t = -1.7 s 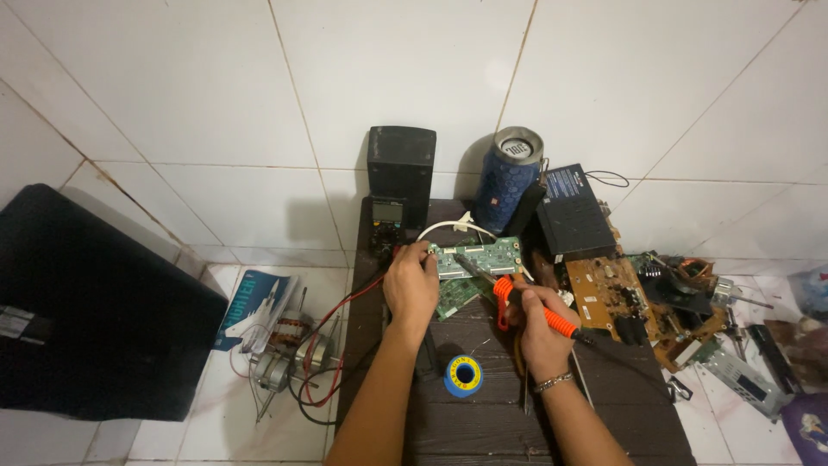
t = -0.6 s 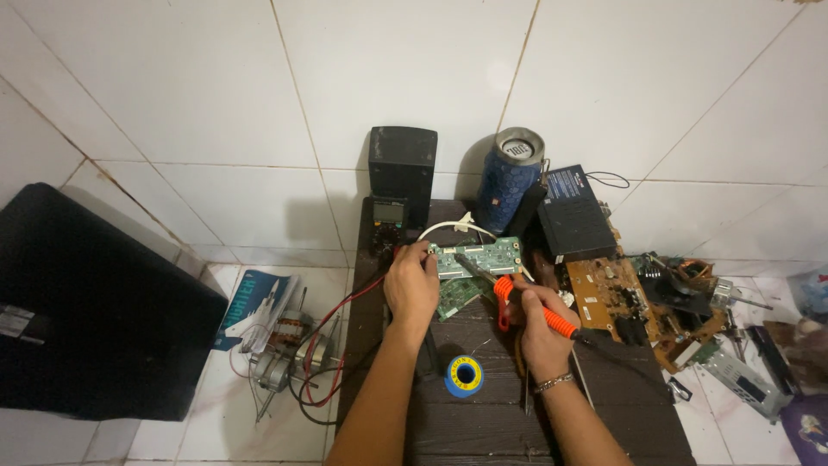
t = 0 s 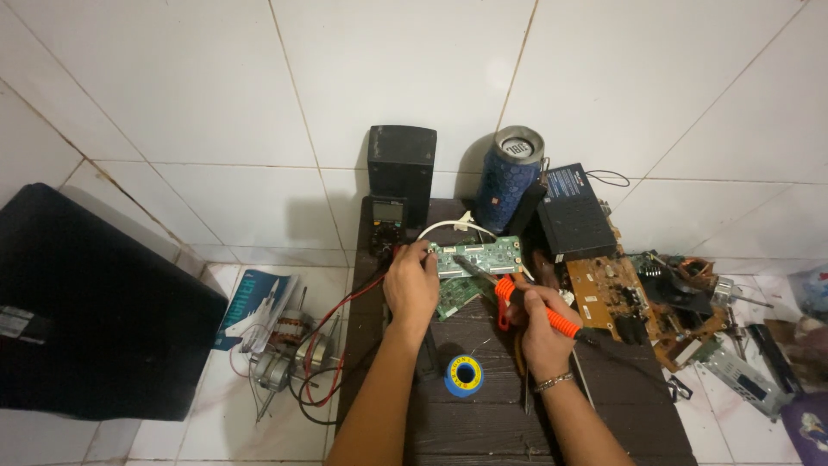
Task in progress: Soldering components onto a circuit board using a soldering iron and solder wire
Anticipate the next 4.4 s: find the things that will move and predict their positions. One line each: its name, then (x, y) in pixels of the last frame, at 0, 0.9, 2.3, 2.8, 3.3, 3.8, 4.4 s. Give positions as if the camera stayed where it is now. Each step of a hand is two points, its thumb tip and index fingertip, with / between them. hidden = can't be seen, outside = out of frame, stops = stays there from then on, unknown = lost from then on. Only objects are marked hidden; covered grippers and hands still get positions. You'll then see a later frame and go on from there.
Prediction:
orange soldering iron: (519, 296) (519, 295) (816, 332) (555, 248) (533, 261) (527, 261) (526, 261)
right hand: (525, 293)/(514, 289) (531, 290)/(519, 287) (826, 326)/outside (572, 238)/(563, 247) (545, 247)/(538, 260) (535, 247)/(528, 259) (534, 247)/(526, 255)

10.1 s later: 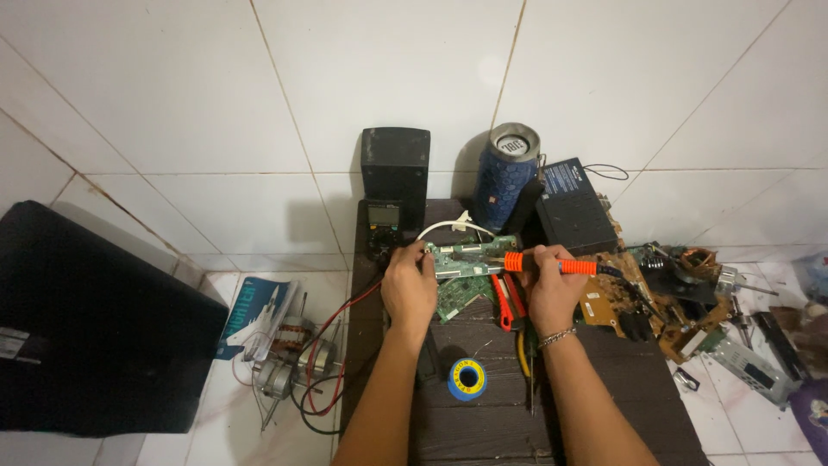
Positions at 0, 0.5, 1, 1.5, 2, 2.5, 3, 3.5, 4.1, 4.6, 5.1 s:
orange soldering iron: (527, 263) (532, 262) (668, 299) outside (544, 260) (527, 266) stops
right hand: (533, 246)/(528, 257) (541, 247)/(535, 259) (691, 282)/(682, 302) outside (560, 247)/(547, 255) (537, 251)/(532, 265) stops

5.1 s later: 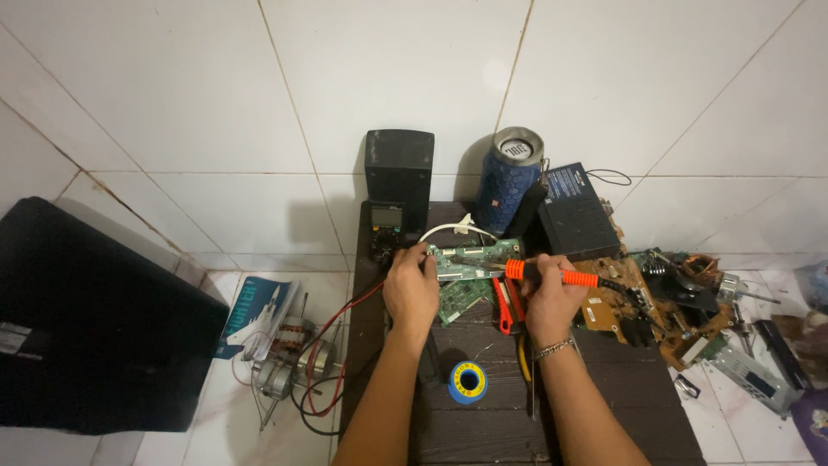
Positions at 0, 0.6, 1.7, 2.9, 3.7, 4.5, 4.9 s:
orange soldering iron: (528, 271) (738, 301) (538, 268) stops
right hand: (539, 257)/(533, 269) (765, 293)/(746, 311) (550, 255)/(546, 266) (542, 257)/(537, 265) stops

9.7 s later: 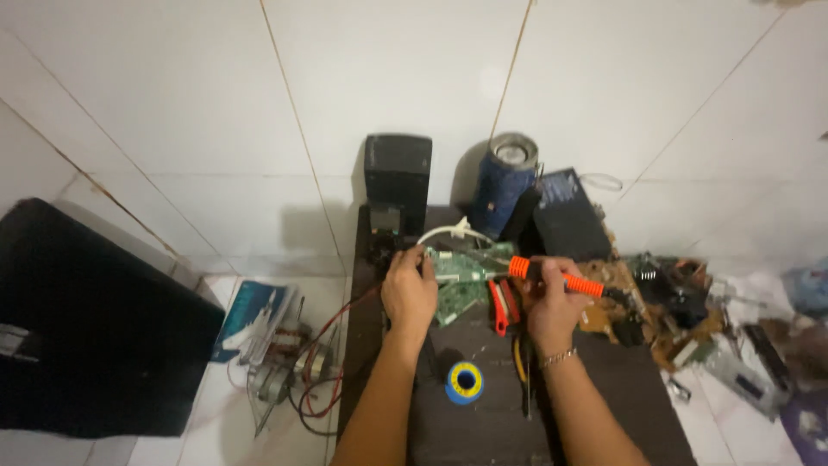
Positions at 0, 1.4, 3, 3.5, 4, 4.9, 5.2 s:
orange soldering iron: (533, 271) (654, 394) (693, 431) stops
green circuit board with long white connectors: (467, 264) (469, 268) (472, 261) (477, 267) (501, 273) (495, 275) (492, 275)
left hand: (428, 260)/(423, 250) (429, 265)/(424, 252) (431, 266)/(425, 254) (434, 267)/(428, 251) (484, 283)/(494, 264) (502, 294)/(502, 279) (480, 274)/(481, 274)
right hand: (547, 260)/(538, 263) (674, 389)/(660, 392) unknown

